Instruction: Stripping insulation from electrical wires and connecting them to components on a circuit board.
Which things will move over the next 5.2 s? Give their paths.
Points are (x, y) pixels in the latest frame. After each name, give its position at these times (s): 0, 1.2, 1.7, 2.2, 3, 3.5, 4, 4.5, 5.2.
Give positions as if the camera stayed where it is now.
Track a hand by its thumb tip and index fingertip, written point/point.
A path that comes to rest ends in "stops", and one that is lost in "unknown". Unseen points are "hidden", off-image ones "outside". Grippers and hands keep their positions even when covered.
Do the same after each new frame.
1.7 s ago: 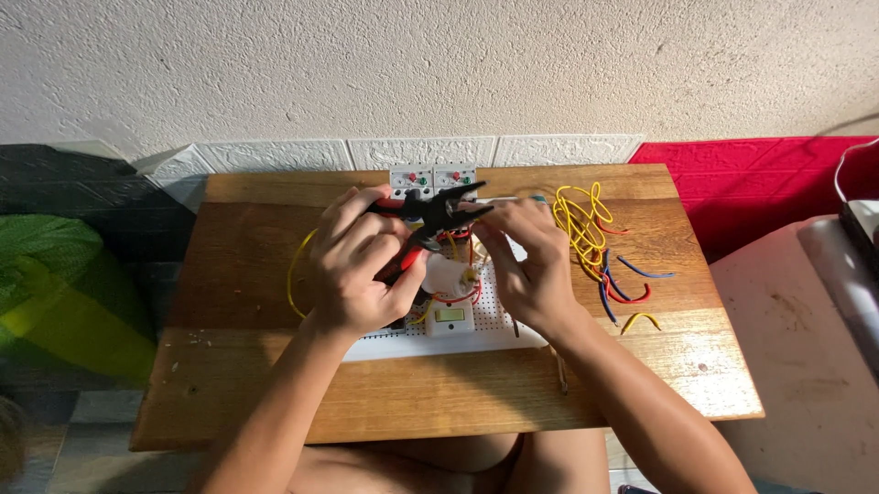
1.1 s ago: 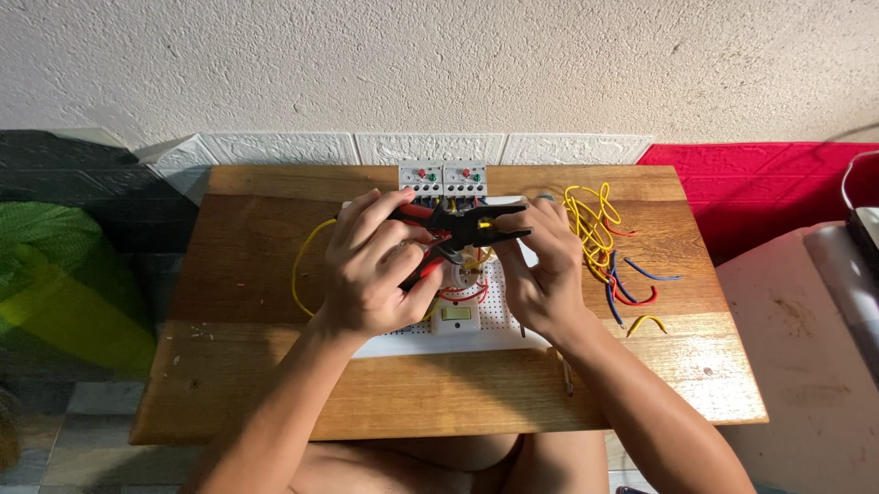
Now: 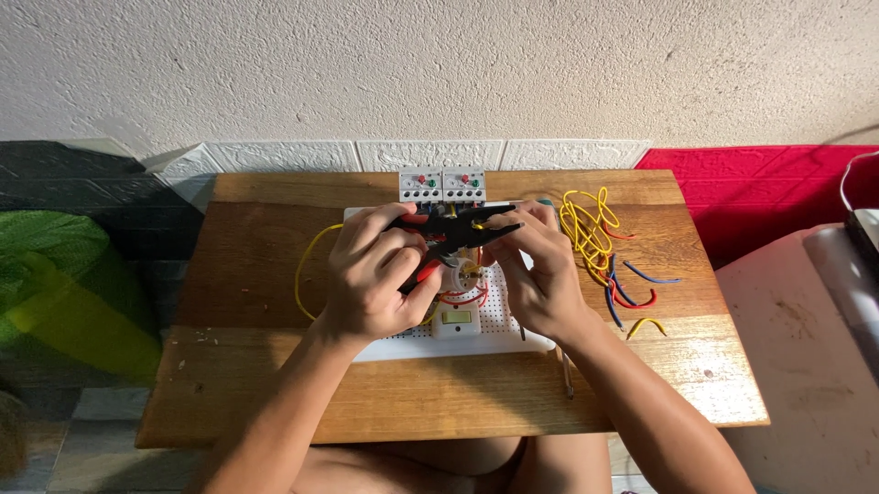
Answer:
red-and-black-handled pliers: (446, 233) (446, 254) (448, 256) (449, 272) stops
yellow wire piece: (479, 226) (477, 250) (479, 253) (475, 277) stops
left hand: (438, 253)/(421, 265) (418, 252)/(434, 226) (422, 253)/(437, 228) (434, 260)/(447, 222) (433, 266)/(450, 220) (430, 265)/(449, 220) (426, 263)/(447, 222) (426, 263)/(449, 224) (416, 265)/(447, 221)
right hand: (490, 235)/(474, 238) (480, 255)/(488, 253) (479, 255)/(489, 250) (499, 262)/(476, 261) (503, 258)/(479, 261) (493, 255)/(479, 260) (495, 252)/(484, 262) (488, 253)/(485, 256) (497, 263)/(476, 261)

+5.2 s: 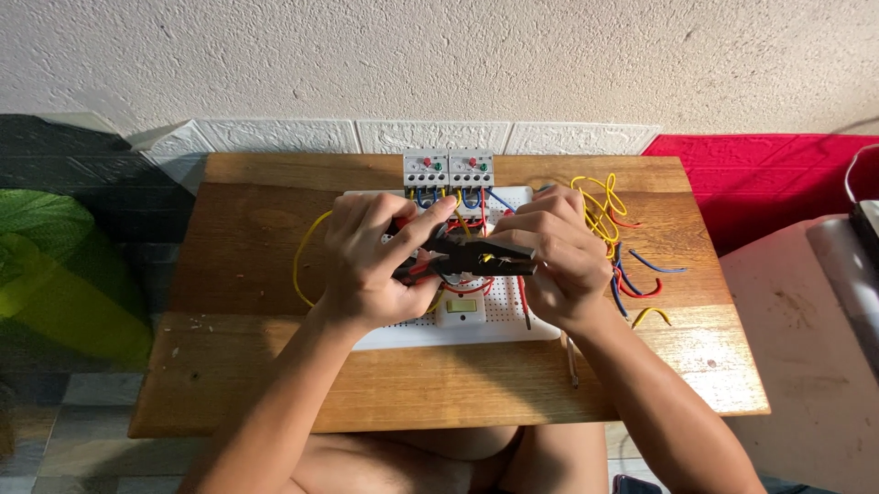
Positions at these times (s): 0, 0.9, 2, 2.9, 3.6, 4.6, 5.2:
left hand: (422, 250)/(457, 205) (427, 251)/(452, 211) (437, 250)/(459, 203) (439, 250)/(455, 224) (437, 247)/(456, 213) (436, 249)/(452, 226) (437, 248)/(455, 223)
right hand: (511, 248)/(488, 246) (487, 250)/(486, 238) (498, 247)/(484, 241) (496, 243)/(489, 240) (497, 244)/(492, 242) (496, 239)/(490, 239) (488, 245)/(483, 239)

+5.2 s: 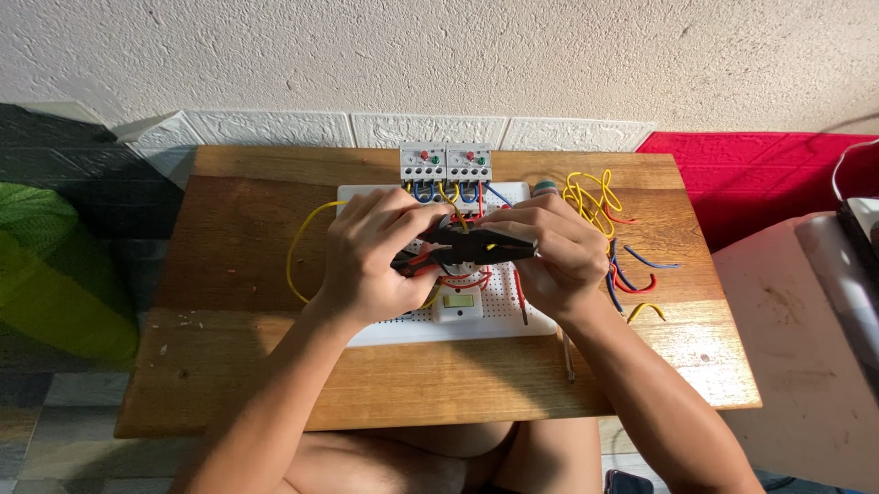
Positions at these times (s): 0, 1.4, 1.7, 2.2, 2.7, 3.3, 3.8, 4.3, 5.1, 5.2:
yellow wire piece: (490, 247) (489, 245) (488, 244) (489, 244) (487, 246) (483, 246) (481, 245) (479, 240) (482, 231) (482, 230)
left hand: (434, 242)/(454, 216) (431, 243)/(452, 204) (423, 241)/(450, 202) (424, 239)/(454, 203) (429, 236)/(450, 203) (426, 240)/(445, 204) (417, 241)/(442, 216) (417, 242)/(443, 216) (411, 235)/(438, 198) (410, 237)/(438, 199)
right hand: (487, 238)/(481, 233) (491, 239)/(471, 231) (490, 238)/(473, 233) (482, 238)/(475, 232) (490, 241)/(483, 234) (495, 239)/(479, 234) (488, 240)/(481, 235) (490, 249)/(472, 233) (492, 237)/(499, 261) (489, 235)/(489, 247)

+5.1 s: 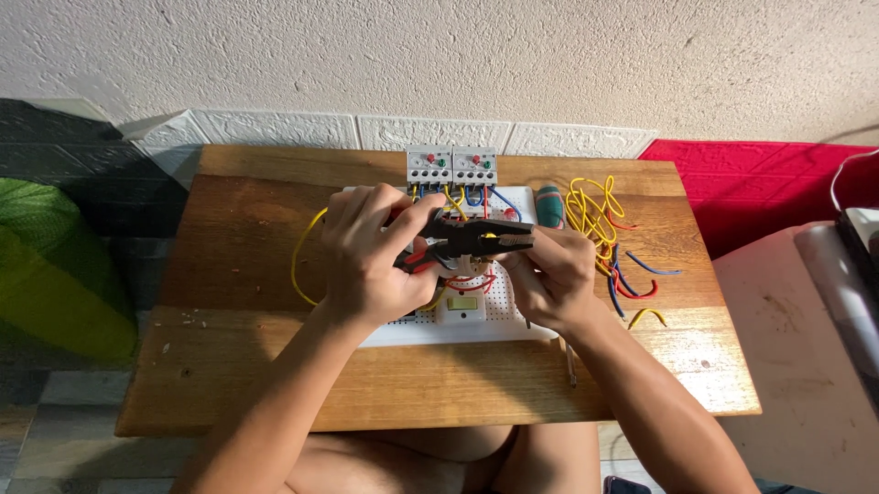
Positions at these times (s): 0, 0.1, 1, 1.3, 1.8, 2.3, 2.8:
left hand: (419, 238)/(447, 203) (418, 240)/(447, 203) (422, 247)/(454, 217) (421, 249)/(451, 221) (429, 247)/(451, 222) (426, 239)/(448, 213) (437, 235)/(449, 204)
right hand: (500, 242)/(505, 266) (496, 240)/(496, 251) (508, 244)/(493, 246) (505, 243)/(493, 246) (490, 263)/(482, 235) (490, 257)/(483, 250) (494, 246)/(497, 266)

